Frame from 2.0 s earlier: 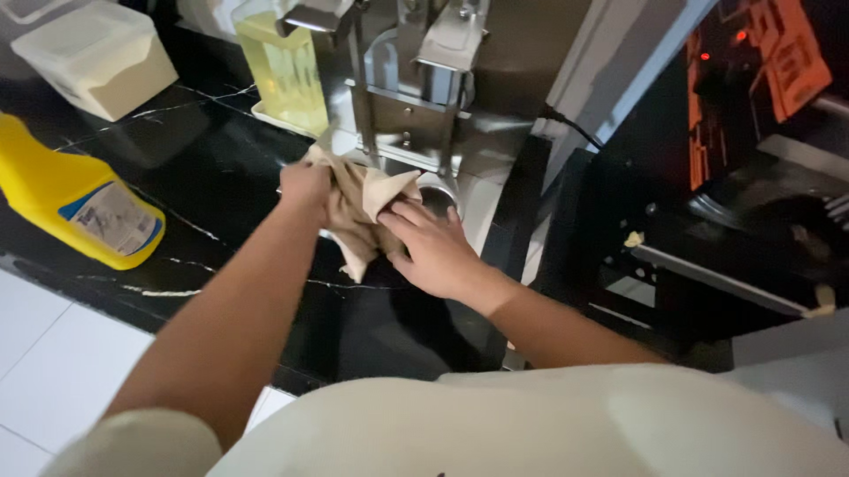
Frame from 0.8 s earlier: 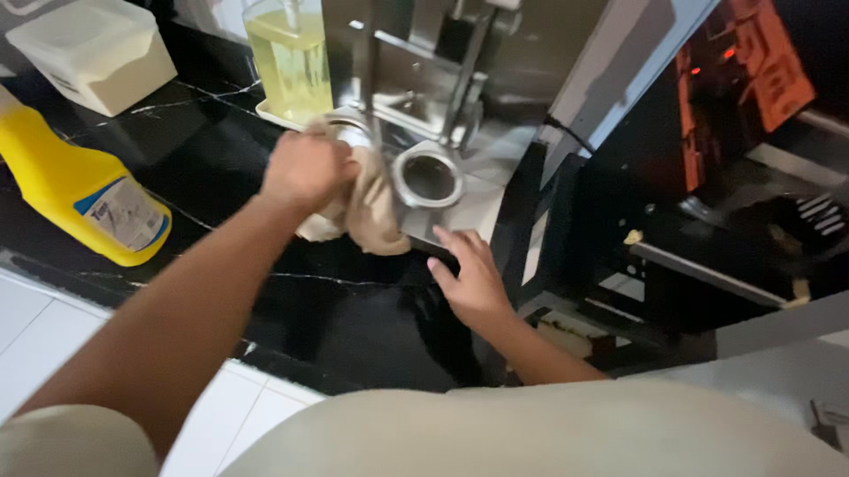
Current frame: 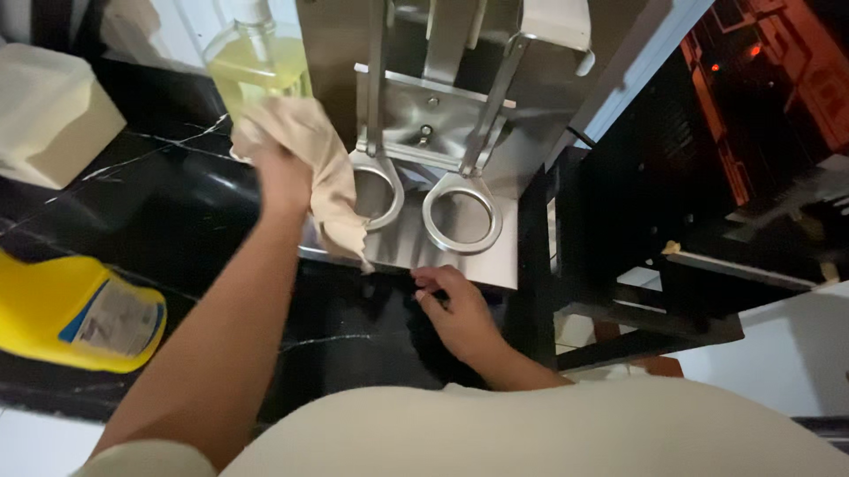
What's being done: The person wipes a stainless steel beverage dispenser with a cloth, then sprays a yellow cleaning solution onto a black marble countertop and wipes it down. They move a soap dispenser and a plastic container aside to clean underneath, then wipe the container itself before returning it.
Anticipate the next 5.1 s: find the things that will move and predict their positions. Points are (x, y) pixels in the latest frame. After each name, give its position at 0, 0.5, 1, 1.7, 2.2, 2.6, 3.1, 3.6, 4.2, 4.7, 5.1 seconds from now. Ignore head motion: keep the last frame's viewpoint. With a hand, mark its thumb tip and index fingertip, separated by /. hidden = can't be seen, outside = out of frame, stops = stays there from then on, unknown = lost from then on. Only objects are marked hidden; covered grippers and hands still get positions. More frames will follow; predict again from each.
beige cloth: (318, 162) (390, 250) (418, 283) (408, 280) (364, 223) (403, 222) (457, 215) (494, 173) (339, 199) (452, 237) (398, 253)
left hand: (299, 126)/(277, 107) (371, 205)/(361, 188) (425, 226)/(412, 200) (420, 226)/(409, 214) (375, 250)/(360, 220) (385, 244)/(373, 208) (438, 240)/(423, 208) (451, 247)/(439, 212) (303, 229)/(277, 222) (408, 274)/(389, 234) (349, 240)/(327, 209)
right hand: (418, 298)/(413, 277) (413, 300)/(413, 282) (437, 284)/(441, 257) (424, 288)/(429, 252) (395, 258)/(383, 218) (443, 234)/(437, 210) (499, 217)/(502, 208) (528, 153)/(522, 140) (369, 259)/(361, 220) (491, 266)/(488, 254) (430, 317)/(433, 276)

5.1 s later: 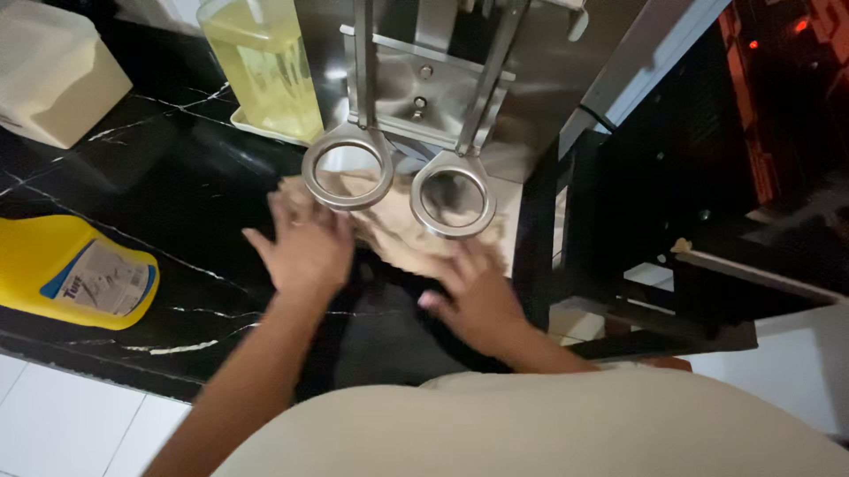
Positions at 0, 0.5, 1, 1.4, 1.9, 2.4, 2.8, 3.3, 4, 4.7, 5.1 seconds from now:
beige cloth: (398, 228) (395, 194) (452, 223) (376, 229) (378, 242) (463, 290) (533, 208) (426, 263) (537, 288) (425, 318) (313, 307)
yellow spray bottle: (66, 272) (66, 272) (66, 272) (66, 272) (66, 272) (66, 272) (66, 272) (66, 272) (66, 272) (66, 272) (3, 268)
left hand: (348, 213)/(328, 180) (354, 150)/(325, 127) (420, 208)/(398, 175) (334, 209)/(303, 210) (361, 253)/(355, 250) (349, 327)/(342, 306) (355, 334)/(352, 308) (362, 317)/(350, 295) (342, 318)/(332, 293) (59, 352)/outside (48, 294)/outside
right hand: (427, 295)/(433, 254) (423, 284)/(423, 245) (437, 275)/(445, 272) (434, 311)/(443, 314) (432, 307)/(429, 296) (453, 302)/(425, 261) (542, 201)/(571, 164) (393, 331)/(370, 282) (510, 328)/(527, 289) (387, 362)/(383, 316) (254, 361)/(260, 308)

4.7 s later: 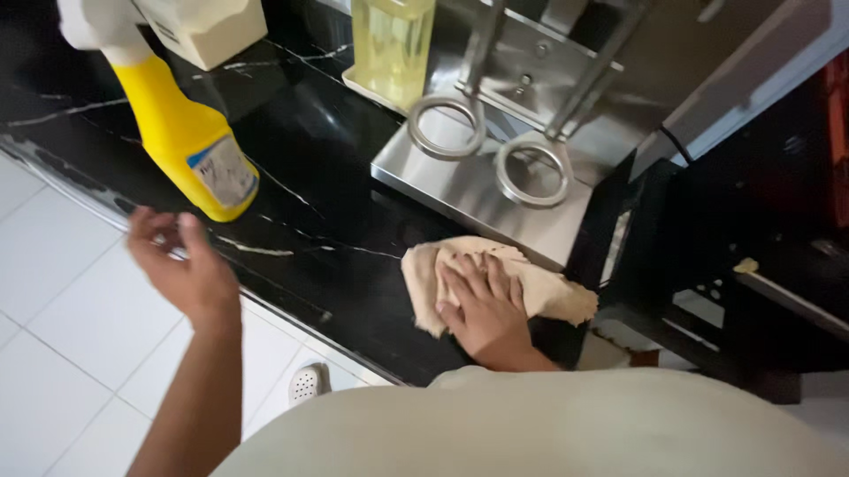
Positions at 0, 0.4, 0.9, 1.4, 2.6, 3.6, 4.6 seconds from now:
beige cloth: (484, 276) (392, 244) (340, 221) (372, 234) (375, 219) (299, 191) (337, 180)
yellow spray bottle: (183, 135) (170, 137) (139, 109) (101, 101) (113, 228) outside (56, 293)
left hand: (189, 220)/(146, 206) (200, 167)/(124, 108) (177, 137)/(130, 98) (96, 25)/outside (192, 172)/(172, 185) outside (112, 238)/(99, 249)
right hand: (441, 306)/(446, 266) (327, 276)/(340, 233) (293, 272)/(295, 234) (332, 262)/(340, 226) (327, 238)/(332, 211) (259, 208)/(253, 191) (320, 202)/(321, 175)

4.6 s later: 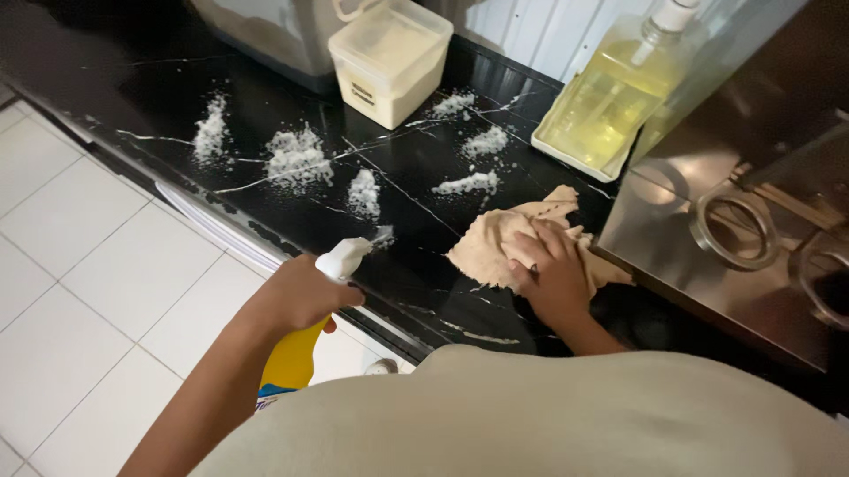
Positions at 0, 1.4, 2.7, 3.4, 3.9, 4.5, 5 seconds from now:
beige cloth: (524, 241) (522, 286) (507, 297) (519, 308) stops
yellow spray bottle: (295, 347) (349, 186) (297, 161) stops
clear pump bottle of yellow liquid: (614, 99) (614, 99) (614, 99) (618, 105) (617, 103) (631, 125) (613, 170)
cream rectangular tray: (578, 148) (578, 148) (578, 148) (571, 169) (566, 163) (560, 181) (539, 212)
left hand: (359, 299)/(336, 306) (429, 106)/(414, 79) (512, 177)/(507, 167) (523, 153)/(519, 151) (519, 162)/(518, 157) (505, 190)/(504, 184) (492, 215)/(485, 208)
right hand: (515, 265)/(519, 239) (552, 200)/(555, 193) (518, 286)/(516, 252) (598, 173)/(614, 162) (593, 175)/(624, 168) (578, 168)/(653, 134) (597, 145)/(649, 119)

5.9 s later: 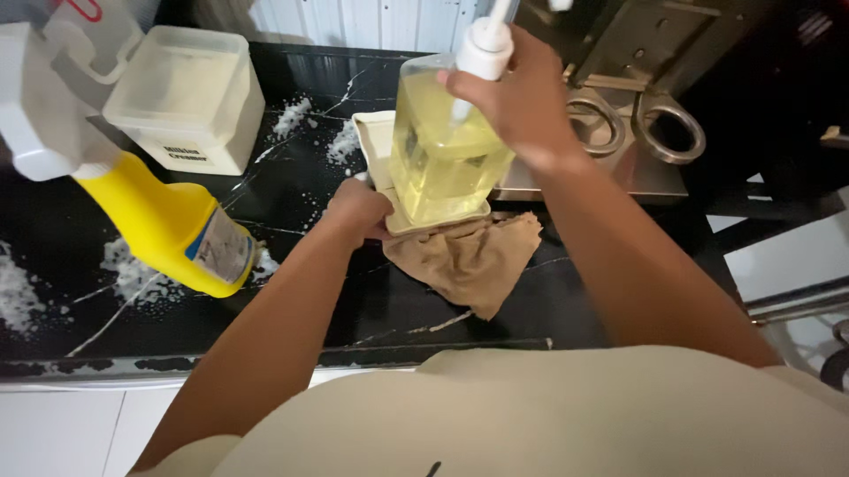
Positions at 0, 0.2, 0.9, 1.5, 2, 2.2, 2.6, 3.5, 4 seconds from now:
beige cloth: (471, 258) (471, 258) (471, 258) (471, 258) (471, 258) (471, 258) (471, 258) (419, 240) (421, 192)
clear pump bottle of yellow liquid: (448, 143) (459, 151) (624, 252) (736, 296) (768, 308) (747, 302) (724, 283) (760, 259) (760, 259)
cream rectangular tray: (414, 192) (415, 196) (500, 265) (588, 285) (619, 301) (620, 301) (639, 306) (630, 207) (630, 207)
left hand: (389, 207)/(384, 204) (390, 215)/(385, 216) (488, 310)/(477, 286) (556, 316)/(542, 300) (589, 333)/(570, 316) (592, 328)/(581, 321) (588, 308)/(574, 292) (430, 243)/(413, 213) (398, 185)/(372, 171)
right hand: (446, 79)/(469, 52) (463, 80)/(489, 51) (639, 187)/(655, 140) (742, 240)/(761, 207) (778, 250)/(792, 216) (764, 245)/(778, 216) (751, 225)/(767, 195) (504, 279)/(501, 235) (493, 164)/(489, 137)

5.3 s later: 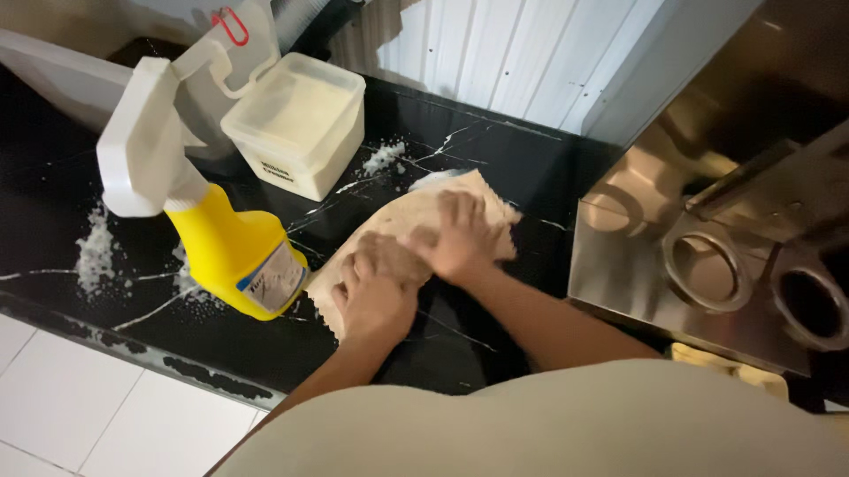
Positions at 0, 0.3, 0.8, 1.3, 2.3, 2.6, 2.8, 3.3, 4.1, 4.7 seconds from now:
beige cloth: (409, 238) (437, 246) (448, 259) (453, 170) (466, 230) (478, 237) (489, 223) (503, 184) (519, 136) (490, 219)
left hand: (406, 285)/(379, 246) (414, 267)/(389, 237) (392, 305)/(369, 276) (406, 317)/(386, 281) (409, 271)/(391, 233) (490, 292)/(488, 257) (509, 265)/(508, 234) (508, 223)/(513, 189) (536, 170)/(537, 145) (503, 276)/(504, 235)
right hand: (417, 242)/(443, 200) (447, 249)/(424, 222) (409, 259)/(416, 237) (427, 197)/(419, 169) (437, 257)/(443, 221) (507, 273)/(507, 260) (529, 267)/(531, 252) (531, 236)/(550, 208) (539, 228)/(553, 205) (541, 232)/(553, 210)

